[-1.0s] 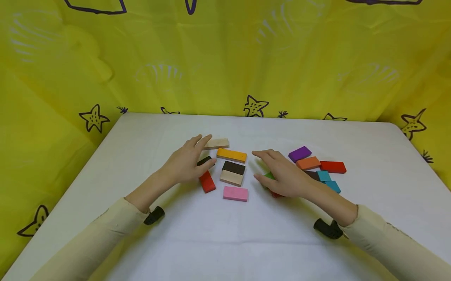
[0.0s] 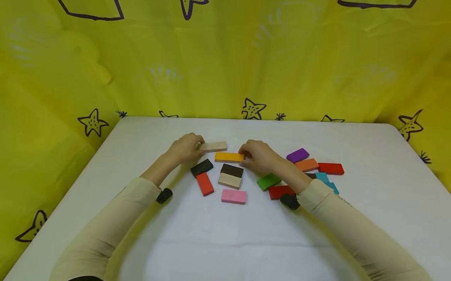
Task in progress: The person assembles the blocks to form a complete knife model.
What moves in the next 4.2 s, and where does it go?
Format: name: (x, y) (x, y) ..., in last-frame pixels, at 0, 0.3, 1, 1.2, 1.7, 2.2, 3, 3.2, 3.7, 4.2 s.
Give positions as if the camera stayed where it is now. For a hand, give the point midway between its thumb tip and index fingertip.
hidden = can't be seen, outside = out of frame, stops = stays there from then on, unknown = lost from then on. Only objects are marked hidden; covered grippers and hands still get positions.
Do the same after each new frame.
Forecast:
long natural wood block: (213, 146) (210, 144) (204, 146) stops
long yellow block: (230, 157) (230, 158) (230, 158) (230, 157) (234, 153) (233, 147) stops
red block: (282, 192) (282, 192) (282, 192) (282, 192) (282, 192) (275, 184) (268, 180) stops
left hand: (208, 149) (204, 145) (197, 148) stops
right hand: (243, 160) (243, 160) (243, 159) (243, 160) (247, 155) (246, 148) stops

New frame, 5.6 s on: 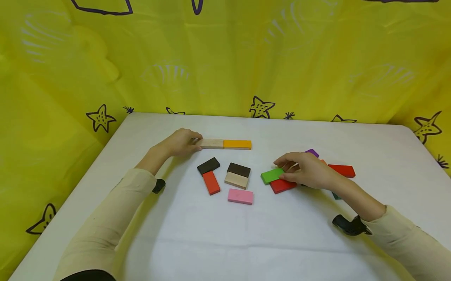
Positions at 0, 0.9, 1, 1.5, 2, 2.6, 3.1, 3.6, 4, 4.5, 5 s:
green block: (273, 176) (269, 178) (269, 178) (268, 165) (264, 148) (262, 145) stops
right hand: (282, 172) (281, 181) (281, 181) (280, 167) (275, 151) (271, 148) (270, 147) (269, 148) (268, 143) (256, 157) (247, 170)

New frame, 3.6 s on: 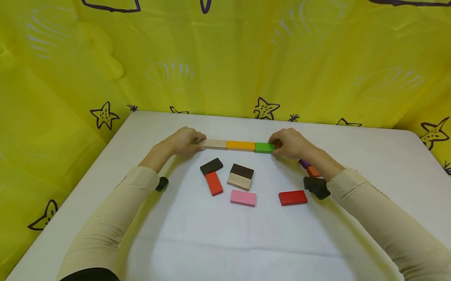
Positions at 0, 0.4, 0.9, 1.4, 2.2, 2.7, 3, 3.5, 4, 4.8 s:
dark brown block: (242, 171) (242, 171) (242, 171) (242, 171) (242, 171) (245, 172) (251, 172) (270, 161) (284, 151) (287, 150)
right hand: (273, 150) (273, 145) (261, 158) (251, 171) (251, 172) (252, 174) (259, 175) (278, 165) (293, 155) (294, 151)

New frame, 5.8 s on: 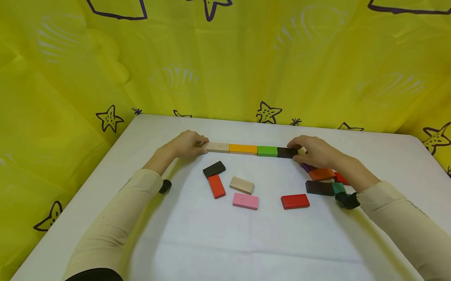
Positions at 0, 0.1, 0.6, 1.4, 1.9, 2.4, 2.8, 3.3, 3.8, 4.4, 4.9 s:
purple block: (308, 166) (308, 166) (308, 166) (312, 165) (311, 164) (311, 163) (311, 156) stops
right hand: (294, 153) (295, 153) (311, 156) (320, 162) (320, 165) (319, 165) (319, 159) (315, 157) (313, 157) (313, 156) (298, 160)

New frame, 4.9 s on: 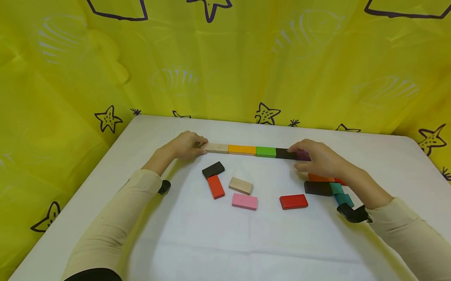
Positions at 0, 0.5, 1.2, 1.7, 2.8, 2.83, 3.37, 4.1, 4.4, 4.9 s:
short natural wood block: (241, 186) (241, 186) (241, 186) (241, 186) (254, 165) (255, 165) (254, 161) stops
right hand: (296, 160) (271, 172) (248, 187) (251, 187) (265, 168) (265, 168) (265, 163) stops

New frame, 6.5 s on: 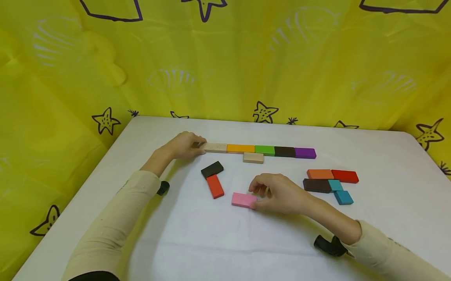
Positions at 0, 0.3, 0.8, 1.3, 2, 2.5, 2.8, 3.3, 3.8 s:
pink block: (245, 200) (244, 200) (245, 201) (249, 193) (264, 174) (274, 167) (276, 164) (275, 162) (274, 160)
right hand: (255, 201) (253, 205) (254, 205) (259, 196) (274, 179) (283, 171) (285, 168) (283, 165) (283, 161)

